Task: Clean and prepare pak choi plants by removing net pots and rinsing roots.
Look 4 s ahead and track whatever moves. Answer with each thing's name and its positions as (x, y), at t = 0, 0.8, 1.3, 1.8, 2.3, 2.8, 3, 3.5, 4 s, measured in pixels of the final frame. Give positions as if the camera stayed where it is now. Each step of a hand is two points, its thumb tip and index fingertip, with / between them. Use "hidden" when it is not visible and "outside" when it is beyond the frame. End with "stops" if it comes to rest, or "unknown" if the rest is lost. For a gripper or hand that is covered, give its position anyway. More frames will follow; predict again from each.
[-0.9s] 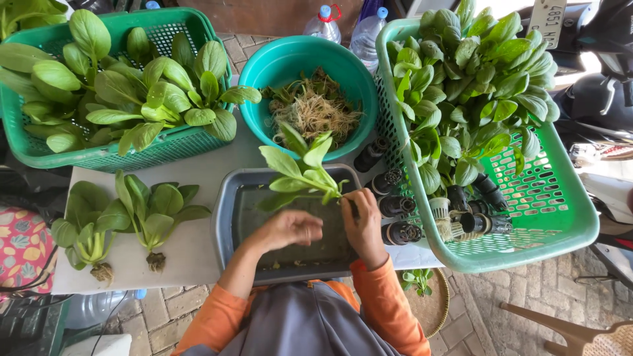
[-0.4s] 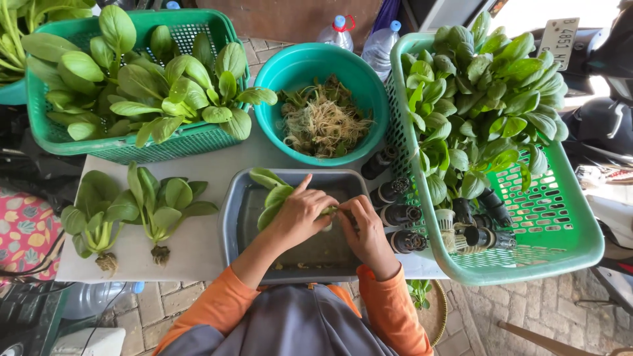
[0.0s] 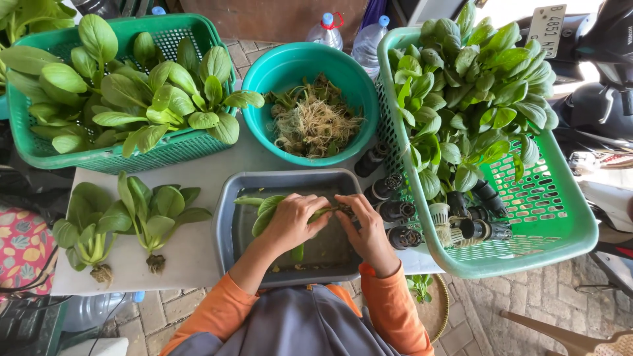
pak choi plant: (279, 212) (277, 221) (265, 213) (265, 215) (278, 228) (255, 237) (252, 243) (222, 230) (227, 211)
left hand: (331, 216)/(326, 207) (323, 200)/(320, 197) (319, 219)/(316, 214) (320, 229)/(316, 223) (322, 234)/(320, 236) (314, 279)/(305, 271) (310, 290)/(302, 284) (281, 274)/(272, 270) (293, 213)/(285, 212)
right hand: (338, 215)/(338, 196) (332, 203)/(334, 188) (327, 218)/(326, 211) (326, 232)/(327, 228) (335, 230)/(326, 241) (326, 279)/(325, 278) (326, 288)/(327, 289) (364, 270)/(367, 269) (347, 116)/(349, 96)

